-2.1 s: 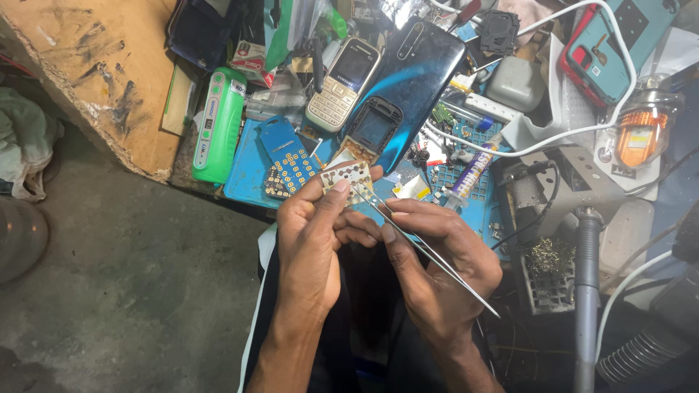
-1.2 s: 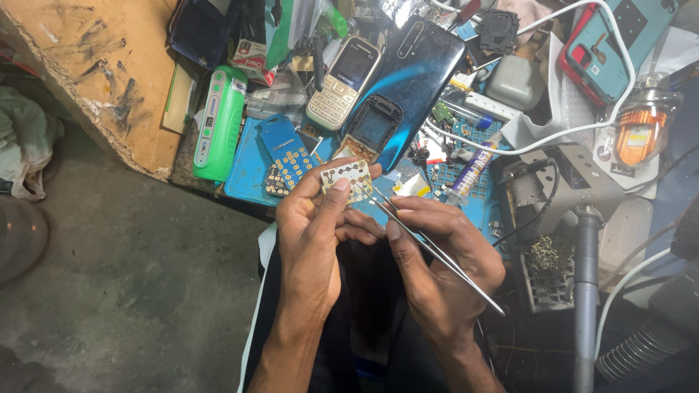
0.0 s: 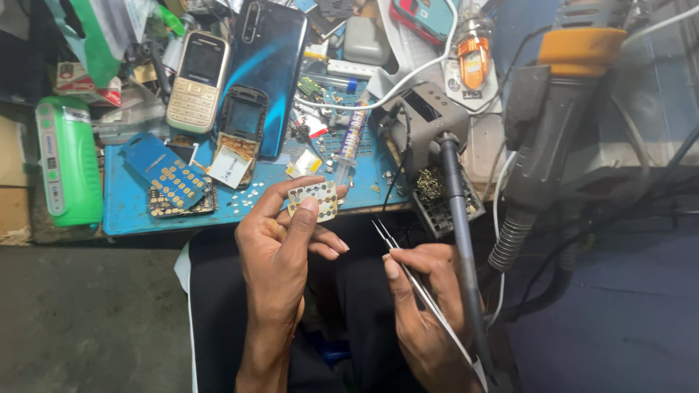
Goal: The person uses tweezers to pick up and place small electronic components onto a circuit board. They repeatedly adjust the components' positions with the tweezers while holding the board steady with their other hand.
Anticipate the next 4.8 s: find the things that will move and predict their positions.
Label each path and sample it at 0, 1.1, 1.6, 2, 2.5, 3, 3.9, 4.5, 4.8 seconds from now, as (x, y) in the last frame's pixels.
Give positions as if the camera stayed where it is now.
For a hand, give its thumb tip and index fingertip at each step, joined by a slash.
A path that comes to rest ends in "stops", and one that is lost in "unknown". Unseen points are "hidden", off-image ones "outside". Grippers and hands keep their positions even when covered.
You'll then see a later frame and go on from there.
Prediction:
small white keypad dome sheet: (313, 202) (330, 204) (335, 206) stops
metal tweezers: (427, 298) (441, 273) (444, 272) (447, 270) (450, 267) (452, 264) (442, 257) stops
left hand: (313, 197)/(321, 179) (331, 199)/(339, 183) (336, 202)/(343, 186) stops
right hand: (389, 265)/(395, 254) (407, 242)/(412, 225) (409, 240)/(416, 220) (411, 240)/(416, 221) (416, 239)/(416, 223) (419, 235)/(418, 222) (418, 231)/(422, 209) stops

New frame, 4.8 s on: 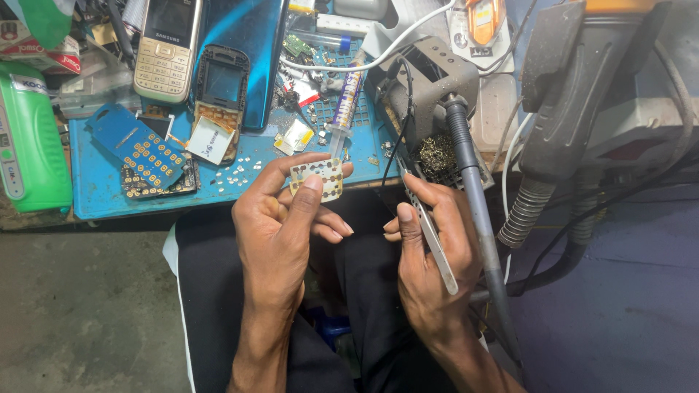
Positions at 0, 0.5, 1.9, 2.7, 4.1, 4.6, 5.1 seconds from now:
small white keypad dome sheet: (317, 180) (315, 179) (312, 176) (272, 163) (197, 164) stops
metal tweezers: (428, 229) (434, 229) (437, 231) (399, 278) (304, 221) (313, 209) (313, 203)
left hand: (316, 176)/(325, 158) (316, 175)/(324, 155) (314, 172)/(321, 152) (270, 161)/(280, 142) (189, 162)/(218, 147) (189, 163)/(217, 145) (196, 165)/(219, 145)
right hand: (403, 203)/(408, 179) (405, 205)/(408, 177) (410, 209)/(412, 179) (369, 259)/(365, 225) (267, 203)/(250, 182) (279, 199)/(263, 176) (285, 199)/(275, 175)

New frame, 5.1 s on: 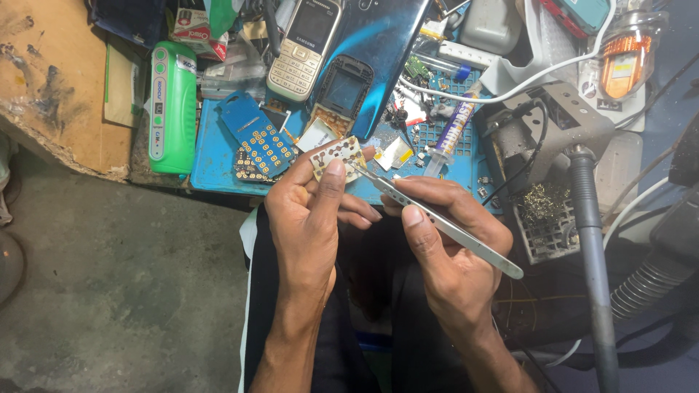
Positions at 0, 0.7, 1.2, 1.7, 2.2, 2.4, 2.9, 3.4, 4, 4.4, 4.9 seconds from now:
metal tweezers: (437, 221) (437, 216) (446, 218) (436, 235) (428, 239) (429, 239) (433, 235) (438, 234) stops
right hand: (411, 211)/(405, 185) (408, 207)/(410, 186) (415, 206)/(417, 188) (400, 213)/(406, 201) (392, 223)/(397, 207) (396, 223)/(401, 209) (397, 220)/(404, 204) (402, 219)/(409, 202) stops

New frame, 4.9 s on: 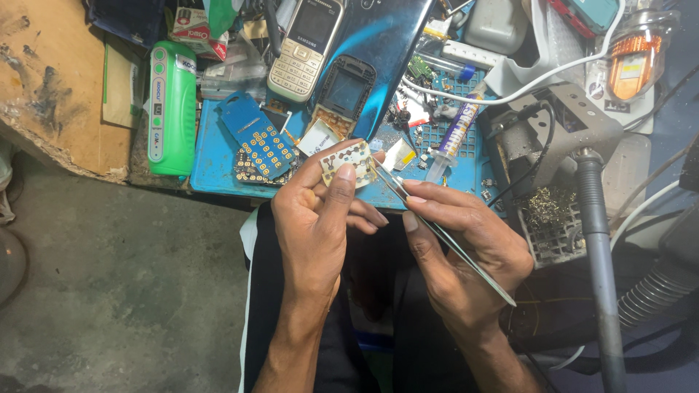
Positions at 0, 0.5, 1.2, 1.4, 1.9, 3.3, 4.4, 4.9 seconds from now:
metal tweezers: (443, 235) (440, 237) (446, 236) (447, 231) (448, 225) (464, 226) stops
left hand: (349, 168)/(357, 143) (347, 166)/(357, 143) (348, 166)/(356, 143) (348, 166)/(356, 143) (348, 168)/(356, 143) (352, 166)/(368, 144) (364, 177)/(370, 150) (360, 177)/(365, 150)
right hand: (408, 217)/(415, 202) (404, 222)/(410, 205) (406, 218)/(413, 201) (412, 213)/(417, 197) (416, 212)/(418, 195) (421, 208)/(426, 190) stops

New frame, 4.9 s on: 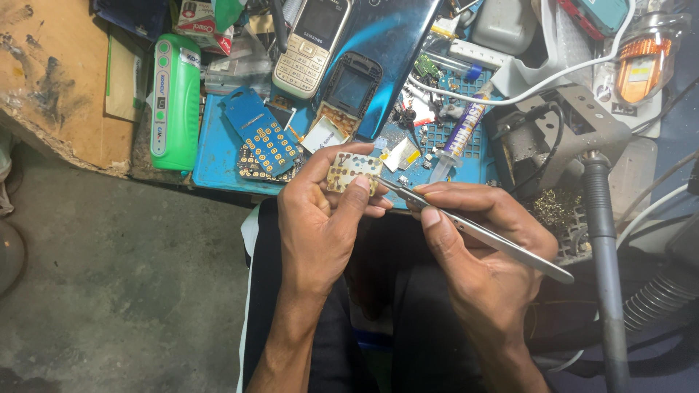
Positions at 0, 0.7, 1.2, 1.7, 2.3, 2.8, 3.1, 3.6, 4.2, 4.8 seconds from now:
metal tweezers: (475, 229) (473, 230) (472, 233) (471, 234) (472, 230) (471, 229) (475, 231) (480, 222) (448, 204) (461, 202)
left hand: (366, 175)/(372, 148) (370, 176)/(374, 147) (368, 173)/(370, 144) (368, 171)/(369, 144) (365, 170)/(369, 136) (361, 167)/(367, 134) (361, 166)/(368, 134) (358, 166)/(365, 139) (348, 175)/(357, 163) (355, 181)/(363, 155)
right hand: (431, 211)/(434, 193) (429, 210)/(433, 195) (426, 212)/(429, 198) (427, 212)/(432, 197) (429, 208)/(433, 195) (427, 208)/(434, 193) (433, 208)/(440, 194) (447, 204)/(459, 187) (406, 183)/(400, 171) (394, 188)/(391, 188)

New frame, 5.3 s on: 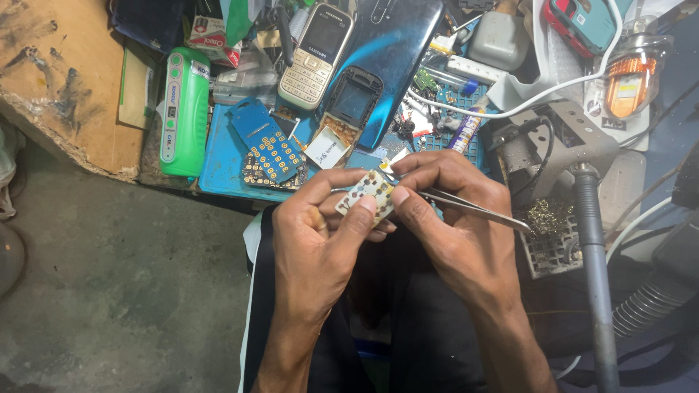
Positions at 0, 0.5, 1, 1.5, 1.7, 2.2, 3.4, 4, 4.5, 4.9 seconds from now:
small white keypad dome sheet: (367, 196) (325, 188) (320, 184) (331, 185) stops
metal tweezers: (460, 204) (465, 211) (450, 237) (446, 235) (444, 234) (439, 239) (433, 241) stops
left hand: (372, 198)/(373, 175) (327, 185)/(328, 165) (321, 180)/(322, 160) (333, 182)/(332, 160) (332, 181)/(332, 159) (332, 180)/(332, 158) (327, 177)/(327, 159) stops
right hand: (396, 195)/(398, 192) (417, 186)/(414, 171) (413, 219)/(419, 202) (415, 222)/(420, 204) (413, 221)/(419, 204) (409, 226)/(413, 209) (403, 229)/(406, 212) stops

